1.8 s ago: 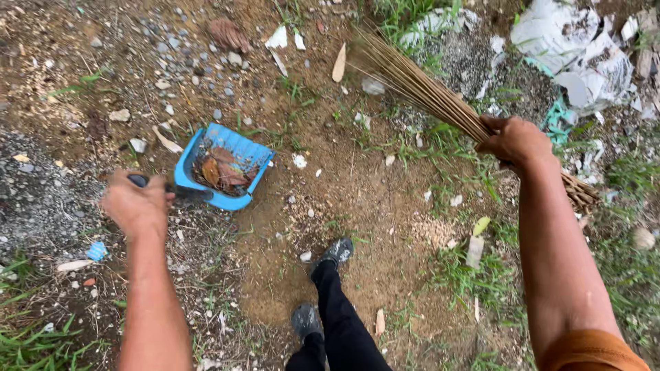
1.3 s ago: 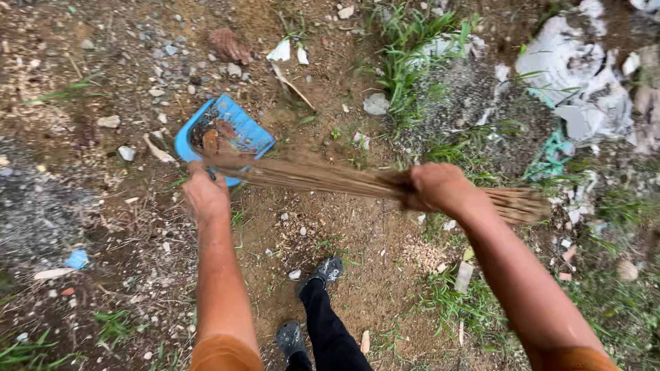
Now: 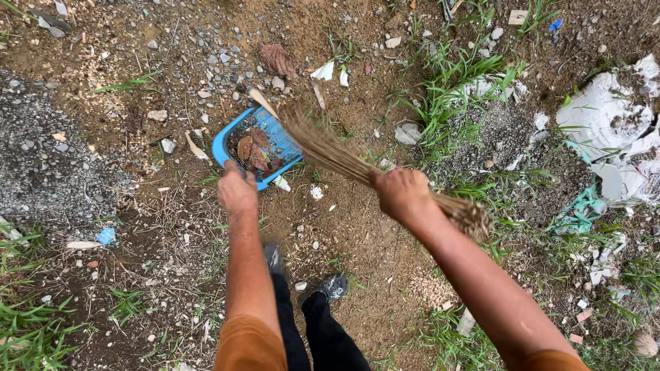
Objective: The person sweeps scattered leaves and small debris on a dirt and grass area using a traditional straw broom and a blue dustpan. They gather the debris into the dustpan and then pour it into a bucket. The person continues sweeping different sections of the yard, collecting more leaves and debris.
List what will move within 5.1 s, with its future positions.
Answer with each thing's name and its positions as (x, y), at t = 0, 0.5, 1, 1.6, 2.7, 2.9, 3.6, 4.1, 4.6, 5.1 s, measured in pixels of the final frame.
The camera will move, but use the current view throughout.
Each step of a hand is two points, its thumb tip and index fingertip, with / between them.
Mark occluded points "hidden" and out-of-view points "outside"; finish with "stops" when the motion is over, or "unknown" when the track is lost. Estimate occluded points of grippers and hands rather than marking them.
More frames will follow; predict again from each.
blue dustpan with black handle: (258, 147) (226, 134) (219, 133) (211, 136) (185, 172) (188, 161) (290, 19) outside outside outside
straw broom: (366, 173) (418, 84) (362, 126) (315, 132) (310, 130) (270, 156) (529, 3) outside outside outside
long pale dry leaf: (262, 101) (240, 99) (223, 129) (213, 142) (190, 188) (195, 177) (289, 42) outside outside outside
broad reddish-brown dry leaf: (277, 60) (277, 60) (238, 103) (239, 96) (224, 151) (224, 146) (273, 26) hidden hidden hidden
left hand: (246, 173)/(236, 169) (172, 144)/(159, 144) (163, 156)/(140, 158) (146, 166)/(128, 171) (126, 191)/(114, 203) (117, 171)/(107, 183) (170, 48)/(155, 56) outside outside outside
right hand: (382, 184)/(382, 177) (428, 111)/(434, 82) (376, 136)/(362, 120) (331, 144)/(331, 133) (318, 142)/(325, 143) (290, 167)/(298, 162) (553, 41)/outside outside outside outside

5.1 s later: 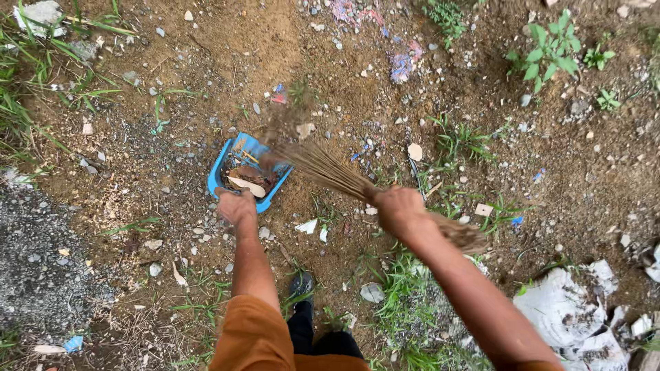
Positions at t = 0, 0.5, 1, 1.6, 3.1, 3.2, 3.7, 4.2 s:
blue dustpan with black handle: (250, 172) (247, 176) (255, 202) (229, 208) (105, 247) (105, 251) (81, 275) (90, 295)
straw broom: (366, 192) (367, 148) (379, 155) (335, 184) (175, 222) (172, 205) (138, 223) (199, 232)
left hand: (245, 189)/(226, 194) (237, 197)/(229, 200) (213, 247)/(211, 247) (162, 250)/(162, 254) (51, 318)/(54, 319) (44, 322)/(49, 325) (53, 342)/(48, 347) outside
right hand: (390, 201)/(385, 199) (386, 159)/(393, 164) (400, 162)/(404, 160) (350, 197)/(354, 190) (194, 220)/(194, 212) (192, 210)/(194, 200) (148, 230)/(151, 219) (214, 248)/(199, 226)

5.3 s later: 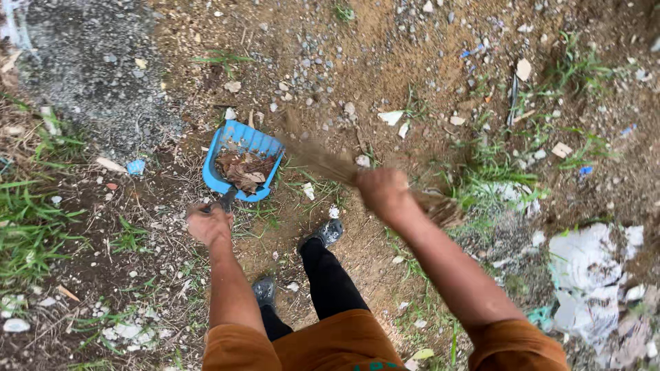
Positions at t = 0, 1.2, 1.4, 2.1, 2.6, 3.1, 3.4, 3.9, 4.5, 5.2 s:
blue dustpan with black handle: (242, 161) (231, 218) (232, 223) (204, 285) (197, 292) (173, 315) (102, 353) (61, 364) (38, 370) (22, 361)
straw broom: (359, 177) (362, 261) (397, 286) (325, 318) (283, 303) (308, 300) (254, 276) (167, 324) (159, 315) (99, 326)
small light blue scrap: (135, 167) (135, 167) (135, 167) (135, 167) (135, 167) (135, 167) (135, 167) (135, 167) (135, 167) (47, 276)
left hand: (217, 207)/(208, 207) (217, 254)/(209, 250) (217, 262)/(209, 257) (188, 316)/(179, 312) (195, 326)/(186, 324) (129, 361)/(126, 358) outside outside outside outside
right hand: (371, 185)/(374, 180) (379, 277)/(369, 260) (407, 314)/(396, 280) (343, 334)/(330, 311) (295, 309)/(299, 304) (321, 328)/(318, 293) (271, 289)/(269, 281) (186, 348)/(160, 314) (181, 339)/(159, 305) (121, 351)/(94, 315)

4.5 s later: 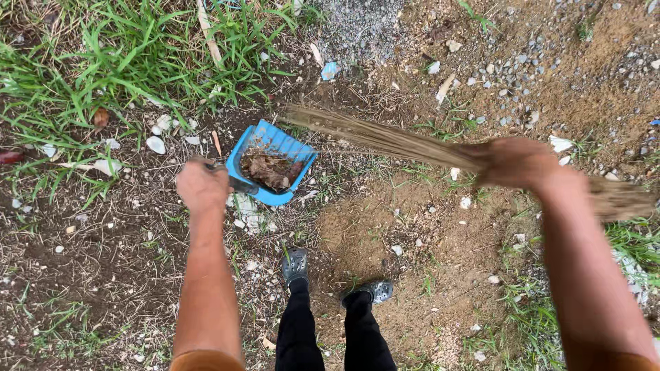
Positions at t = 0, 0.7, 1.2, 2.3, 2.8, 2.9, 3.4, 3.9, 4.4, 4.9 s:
blue dustpan with black handle: (270, 163) (255, 149) (252, 147) (252, 168) (233, 219) (224, 223) (226, 225) (204, 228) (105, 244) (91, 238)
straw broom: (464, 157) (449, 127) (360, 122) (447, 194) (357, 238) (367, 259) (404, 207) (379, 281) (305, 211) (211, 302)
small light blue scrap: (329, 71) (294, 95) (275, 98) (255, 182) (273, 162) (237, 205) (213, 201) hidden hidden hidden
left hand: (217, 167)/(212, 163) (224, 160)/(211, 161) (231, 154)/(215, 150) (227, 192)/(213, 184) (206, 234)/(191, 235) (212, 228)/(190, 239) (202, 249)/(186, 247) (158, 250)/(152, 250) (61, 273)/(46, 268) (71, 242)/(51, 241)
right hand: (486, 185)/(460, 150) (464, 157)/(439, 117) (370, 130)/(377, 132) (470, 215)/(482, 214) (371, 249)/(373, 239) (378, 269)/(391, 270) (423, 228)/(420, 216) (393, 316)/(384, 280) (310, 234)/(318, 216) (224, 339)/(210, 282)

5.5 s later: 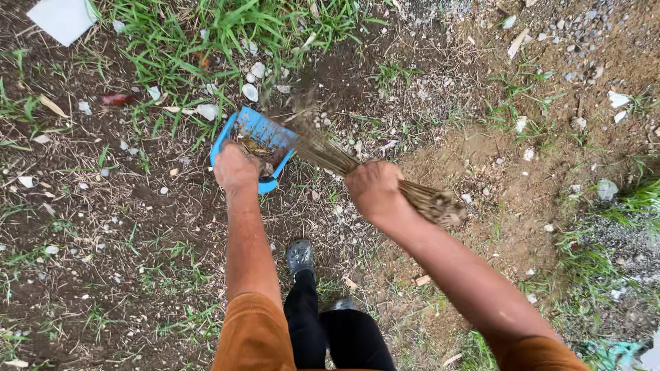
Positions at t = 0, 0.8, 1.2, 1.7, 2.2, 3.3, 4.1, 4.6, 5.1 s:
blue dustpan with black handle: (255, 148) (264, 163) (258, 179) (212, 229) (208, 236) (165, 251) (59, 251) (56, 243) (14, 255)
straw broom: (356, 169) (363, 195) (438, 233) (340, 232) (419, 234) (296, 246) (233, 282) (143, 300) (100, 319)
long pale dry leaf: hidden hidden hidden (213, 245) (208, 248) (168, 265) (65, 270) (59, 265) (27, 276)
left hand: (248, 158)/(237, 152) (235, 185)/(219, 179) (222, 217)/(213, 217) (187, 258)/(171, 259) (191, 254)/(172, 251) (97, 273)/(94, 268) (48, 271)/(17, 256) (30, 263)/(17, 261) (0, 272)/outside
right hand: (368, 182)/(371, 181) (368, 210)/(373, 209) (454, 253)/(455, 248) (347, 244)/(353, 241) (432, 265)/(418, 229) (303, 258)/(302, 246) (244, 298)/(247, 288) (156, 329)/(154, 297) (111, 339)/(127, 328)

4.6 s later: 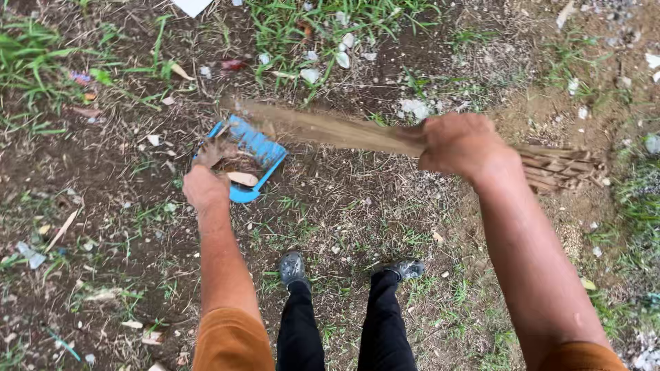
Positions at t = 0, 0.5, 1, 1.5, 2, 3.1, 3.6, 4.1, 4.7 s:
blue dustpan with black handle: (241, 158) (218, 162) (184, 152) (140, 125) (133, 121) (122, 122) (76, 142) (26, 172) outside
straw broom: (412, 142) (353, 177) (360, 64) (312, 96) (267, 25) (240, 71) (225, 16) (153, 146) (130, 127)
long pale dry leaf: (242, 179) (226, 183) (190, 169) hidden hidden hidden hidden hidden hidden
dark red leaf: (233, 65) (233, 65) (233, 65) (179, 88) (171, 156) (175, 158) (158, 166) hidden hidden
left hand: (223, 174)/(210, 174) (206, 178)/(190, 174) (123, 182)/(111, 182) (124, 160)/(107, 162) (115, 155)/(100, 158) (93, 155)/(79, 159) outside (3, 206)/outside outside
right hand: (435, 158)/(416, 142) (375, 185)/(377, 183) (371, 90)/(368, 62) (326, 107)/(336, 97) (280, 30)/(283, 27) (252, 64)/(257, 69) (253, 49)/(242, 16) (169, 152)/(183, 146) (134, 129)/(146, 125)

